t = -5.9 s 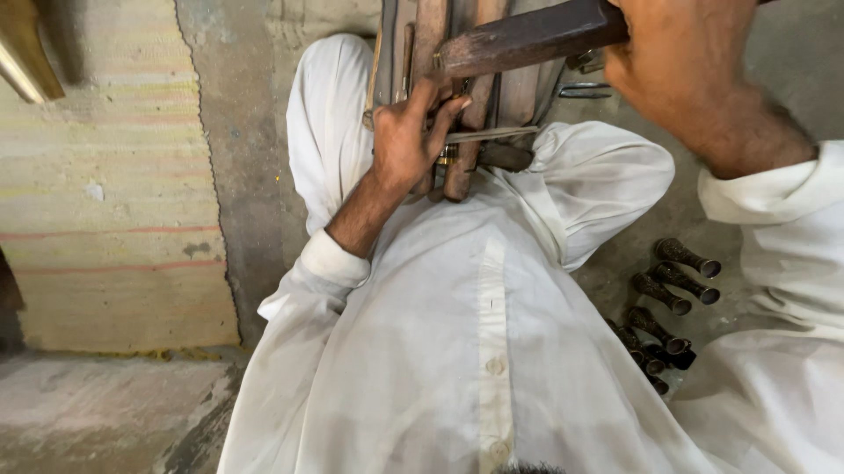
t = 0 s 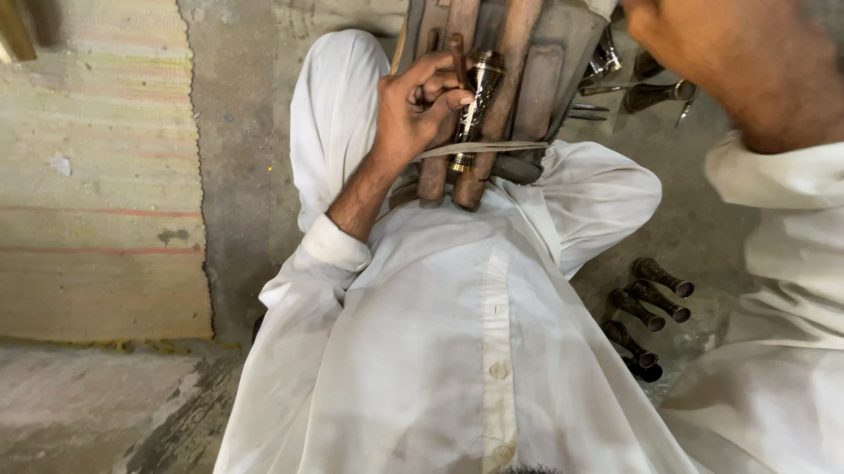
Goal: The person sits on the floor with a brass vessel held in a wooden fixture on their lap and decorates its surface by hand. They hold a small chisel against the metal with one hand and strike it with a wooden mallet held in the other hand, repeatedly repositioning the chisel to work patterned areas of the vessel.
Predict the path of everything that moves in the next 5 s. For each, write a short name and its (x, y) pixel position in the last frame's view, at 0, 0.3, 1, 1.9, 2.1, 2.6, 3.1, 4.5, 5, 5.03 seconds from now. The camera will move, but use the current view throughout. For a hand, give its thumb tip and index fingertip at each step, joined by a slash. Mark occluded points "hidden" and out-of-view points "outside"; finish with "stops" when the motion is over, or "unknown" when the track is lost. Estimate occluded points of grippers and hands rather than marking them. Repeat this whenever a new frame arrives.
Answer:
dark wooden mallet: hidden hidden (499, 30) (623, 49) (641, 41) (640, 74) (648, 75) (650, 56) (652, 67) (649, 85)
small chisel: (459, 61) (416, 42) (431, 50) (484, 66) (486, 68) (489, 72) (491, 70) (491, 72) (495, 76) (495, 77)
engraved black and brass vessel: (473, 111) (473, 111) (454, 106) (455, 114) stops
left hand: (470, 91)/(463, 52) (441, 69)/(427, 34) (440, 82)/(433, 43) (474, 94)/(481, 55) (476, 96)/(483, 52) (477, 97)/(487, 58) (477, 99)/(488, 57) (475, 96)/(487, 56) stops

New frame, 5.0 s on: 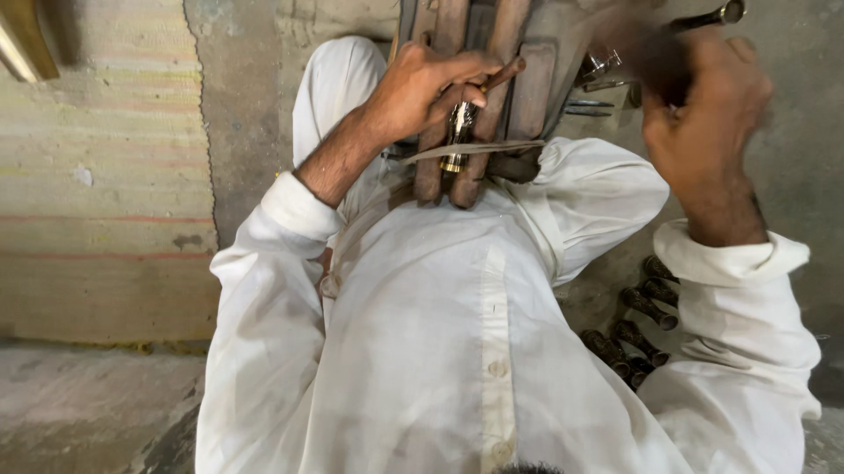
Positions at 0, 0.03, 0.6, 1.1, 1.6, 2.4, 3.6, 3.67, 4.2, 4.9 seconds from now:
dark wooden mallet: (662, 61) (660, 79) (632, 63) (649, 63) (661, 72) (649, 82) (585, 111) (583, 111) (634, 89) (645, 107)
small chisel: (501, 76) (502, 77) (493, 55) (504, 68) (503, 71) (512, 73) (508, 69) (509, 72) (514, 64) (511, 70)
left hand: (478, 95)/(493, 60) (477, 93)/(495, 58) (482, 84)/(493, 39) (491, 93)/(501, 52) (488, 92)/(502, 56) (495, 93)/(509, 57) (489, 90)/(507, 55) (489, 91)/(508, 56) (493, 82)/(511, 49) (482, 76)/(508, 54)
right hand: (662, 87)/(664, 66) (663, 90)/(663, 68) (634, 96)/(654, 77) (660, 81)/(665, 51) (662, 85)/(670, 61) (656, 102)/(660, 81) (563, 144)/(583, 121) (567, 141)/(590, 121) (637, 118)/(647, 89) (642, 122)/(661, 90)

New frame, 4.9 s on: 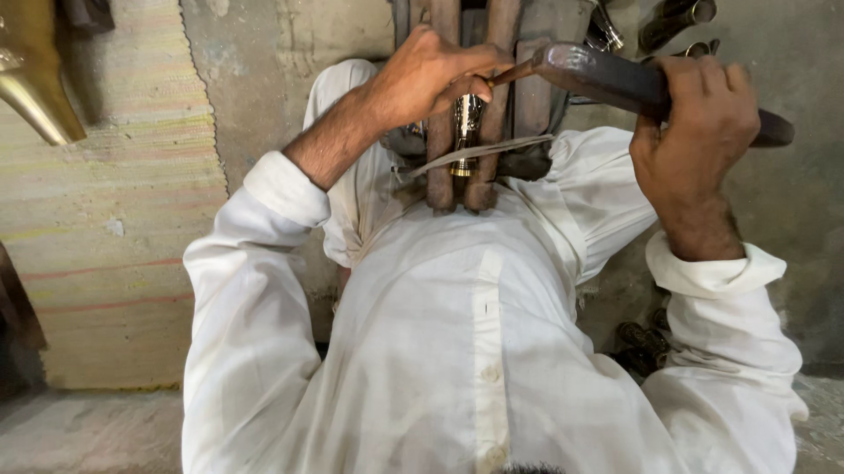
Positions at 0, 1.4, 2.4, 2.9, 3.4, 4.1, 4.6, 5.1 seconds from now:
dark wooden mallet: (655, 90) (661, 107) (600, 108) (634, 88) (627, 97) (642, 91) (579, 56) (486, 26)
small chisel: (512, 74) (523, 83) (529, 63) (525, 66) (523, 72) (521, 69) (443, 22) (387, 58)
left hand: (483, 84)/(507, 58) (493, 93)/(517, 66) (505, 92)/(523, 54) (500, 91)/(518, 52) (499, 96)/(520, 60) (502, 97)/(519, 58) (458, 53)/(450, 10) (419, 86)/(399, 61)
right hand: (654, 105)/(670, 70) (671, 128)/(677, 93) (577, 127)/(602, 111) (616, 112)/(635, 89) (619, 115)/(647, 88) (638, 115)/(659, 85) (536, 95)/(556, 74) (446, 75)/(447, 54)

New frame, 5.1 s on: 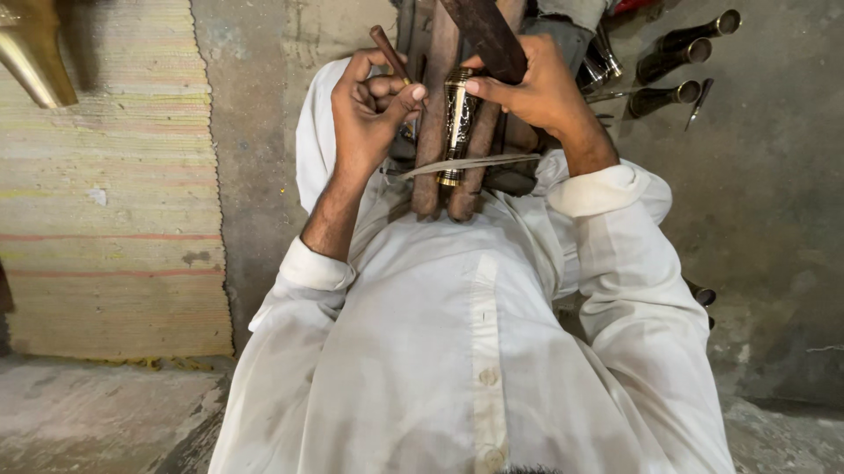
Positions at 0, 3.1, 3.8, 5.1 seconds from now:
dark wooden mallet: (491, 37) hidden (591, 29) (627, 40)
small chisel: (392, 57) (462, 71) (466, 81) (510, 59)
left hand: (420, 88)/(403, 61) (469, 86)/(449, 53) (474, 99)/(458, 74) (495, 86)/(494, 52)
right hand: (447, 80)/(450, 59) (646, 1)/(649, 1) (636, 33)/(631, 16) (633, 59)/(649, 11)

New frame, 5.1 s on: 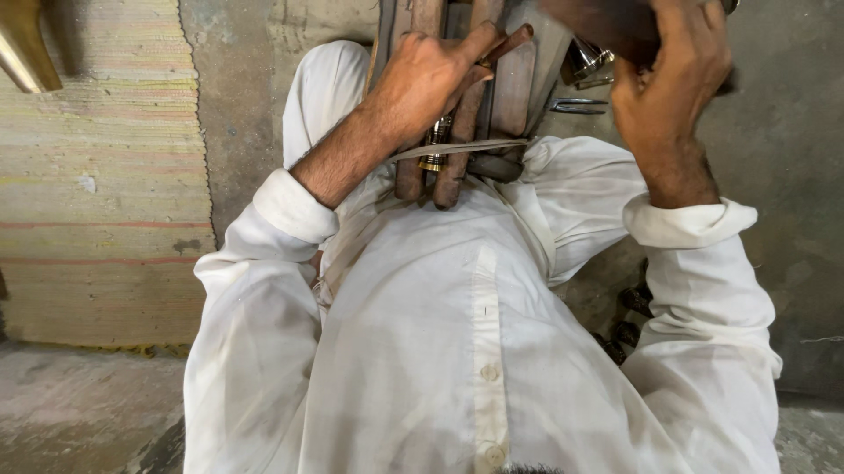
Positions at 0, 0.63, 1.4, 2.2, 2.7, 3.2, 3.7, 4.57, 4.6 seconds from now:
dark wooden mallet: (622, 26) (655, 26) (651, 18) (658, 17) (656, 19) (630, 18) (641, 17) (610, 43) (605, 40)
small chisel: (505, 46) (507, 39) (488, 38) (490, 37) (487, 37) (489, 38) (494, 34) (453, 36) (453, 42)
left hand: (489, 73)/(488, 39) (488, 68)/(491, 30) (479, 68)/(476, 24) (480, 67)/(480, 27) (482, 67)/(477, 24) (482, 66)/(474, 30) (484, 67)/(484, 26) (461, 70)/(447, 28) (461, 75)/(448, 33)
right hand: (628, 47)/outside (637, 64)/(658, 11) (614, 32)/outside (638, 40)/(641, 3) (622, 18)/outside (632, 24)/(643, 10) (631, 24)/(650, 16) (602, 66)/(616, 42) (593, 68)/(611, 42)

